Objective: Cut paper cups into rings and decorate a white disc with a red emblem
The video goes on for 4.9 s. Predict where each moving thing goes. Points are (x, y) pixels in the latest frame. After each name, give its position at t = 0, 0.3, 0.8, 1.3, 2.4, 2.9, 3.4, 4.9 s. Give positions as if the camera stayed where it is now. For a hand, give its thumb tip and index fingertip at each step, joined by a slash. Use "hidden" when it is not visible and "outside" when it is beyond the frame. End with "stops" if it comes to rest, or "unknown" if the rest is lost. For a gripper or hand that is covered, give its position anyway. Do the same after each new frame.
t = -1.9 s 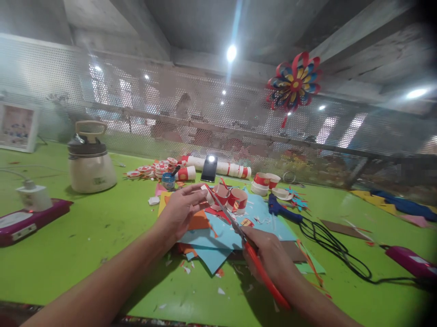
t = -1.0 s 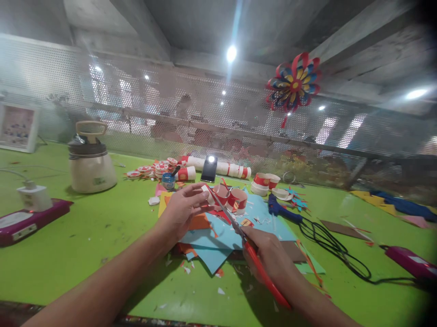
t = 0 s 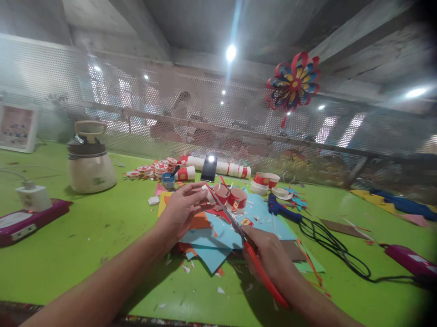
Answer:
white paper cup base disc: (206, 193) (207, 193) (207, 193) (206, 192) (207, 191) (207, 191) (209, 191) (215, 186)
left hand: (212, 190)/(208, 186) (214, 192)/(210, 188) (214, 192)/(211, 187) (213, 191)/(211, 187) (215, 194)/(212, 185) (215, 194)/(211, 184) (216, 194)/(213, 186) (210, 191)/(212, 174)
right hand: (248, 244)/(242, 249) (247, 243)/(239, 245) (248, 245)/(241, 249) (247, 243)/(239, 245) (248, 241)/(241, 246) (249, 245)/(243, 252) (249, 246)/(243, 249) (255, 243)/(243, 222)

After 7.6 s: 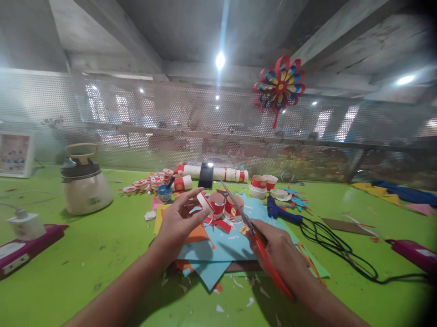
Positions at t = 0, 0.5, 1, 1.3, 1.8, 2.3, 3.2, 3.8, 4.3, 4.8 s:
scissors with red and yellow handles: (255, 233) (257, 229) (251, 237) (259, 221) (268, 224) (262, 215) stops
white paper cup base disc: (204, 203) (202, 208) (196, 201) (204, 218) (224, 247) (227, 249) (222, 248) stops
left hand: (210, 209)/(203, 191) (198, 203)/(204, 193) (192, 193)/(203, 192) (214, 217)/(219, 212) (233, 252)/(231, 244) (232, 255)/(229, 243) (202, 209)/(199, 217) (190, 202)/(190, 206) (183, 200)/(184, 205) (219, 230)/(217, 231)
right hand: (252, 235)/(245, 236) (247, 226)/(246, 220) (244, 236)/(238, 225) (249, 222)/(250, 214) (263, 217)/(263, 211) (257, 214)/(258, 208) (243, 218)/(242, 225) (243, 220)/(241, 227) (262, 208)/(263, 214) (266, 236)/(271, 241)

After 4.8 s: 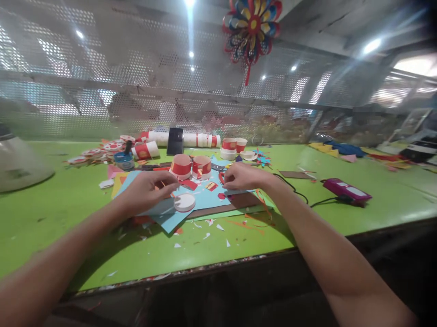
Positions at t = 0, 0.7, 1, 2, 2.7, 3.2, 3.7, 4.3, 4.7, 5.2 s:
red and gold paper emblem: hidden hidden hidden hidden hidden hidden hidden (140, 152) (145, 142) (165, 173)
left hand: (178, 185)/(177, 188) (189, 212)/(195, 197) (186, 212)/(195, 197) (187, 211)/(191, 193) (188, 215)/(192, 192) (189, 215)/(195, 193) (188, 212)/(192, 186) (190, 212)/(191, 187) (180, 198)/(182, 186) (162, 162)/(179, 173)
right hand: (227, 187)/(231, 190) (222, 195)/(224, 200) (222, 193)/(226, 201) (212, 172)/(215, 178) (166, 153)/(171, 158) (143, 164)/(147, 160) (144, 166)/(146, 162) (144, 160)/(144, 156) (151, 140)/(157, 146) (177, 178)/(170, 174)

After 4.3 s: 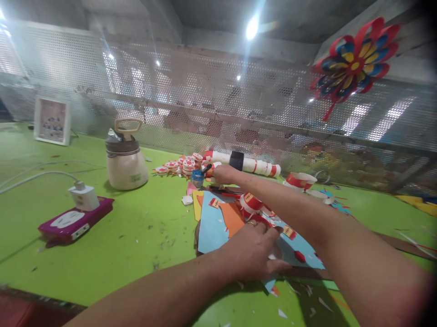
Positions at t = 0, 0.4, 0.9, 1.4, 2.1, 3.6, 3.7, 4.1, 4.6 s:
scissors with red and yellow handles: (321, 222) (321, 222) (321, 222) (321, 222) (321, 222) (321, 222) (321, 222) (320, 222) (367, 203)
red and gold paper emblem: (210, 172) (234, 172) (274, 220) (275, 227) (278, 232) (274, 205) (277, 207) (278, 211) (277, 208)
left hand: (293, 272)/(280, 233) (288, 253)/(279, 234) (279, 211)/(290, 224) (285, 228)/(278, 214) (284, 236)/(280, 215) (285, 206)/(271, 208) (288, 206)/(273, 208) (287, 212)/(275, 213) (283, 207)/(277, 215)
right hand: (213, 181)/(212, 176) (241, 171)/(242, 177) (284, 228)/(274, 220) (287, 231)/(278, 223) (289, 232)/(284, 235) (317, 209)/(315, 204) (313, 214)/(310, 208) (303, 219)/(300, 209) (333, 207)/(329, 187)

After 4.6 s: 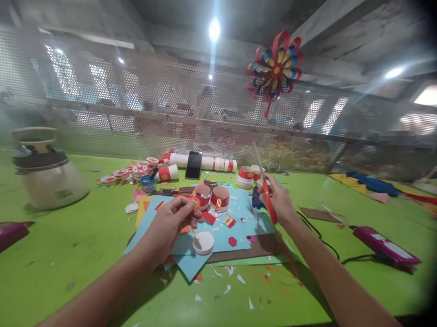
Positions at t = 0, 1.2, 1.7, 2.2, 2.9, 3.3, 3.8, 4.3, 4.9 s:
scissors with red and yellow handles: (266, 188) (219, 233) (215, 236) (215, 235) (214, 234) (216, 234) (216, 233) (218, 233) (214, 234)
red and gold paper emblem: (195, 203) (185, 198) (186, 199) (189, 200) (190, 200) (191, 200) stops
left hand: (199, 202)/(196, 210) (189, 195)/(191, 200) (191, 196)/(195, 201) (192, 197)/(200, 195) (191, 199)/(198, 199) (191, 199)/(199, 198) (187, 197)/(199, 199) (196, 205)/(192, 211) (194, 202)/(192, 208)
right hand: (260, 194)/(259, 177) (227, 250)/(212, 246) (224, 256)/(210, 248) unknown

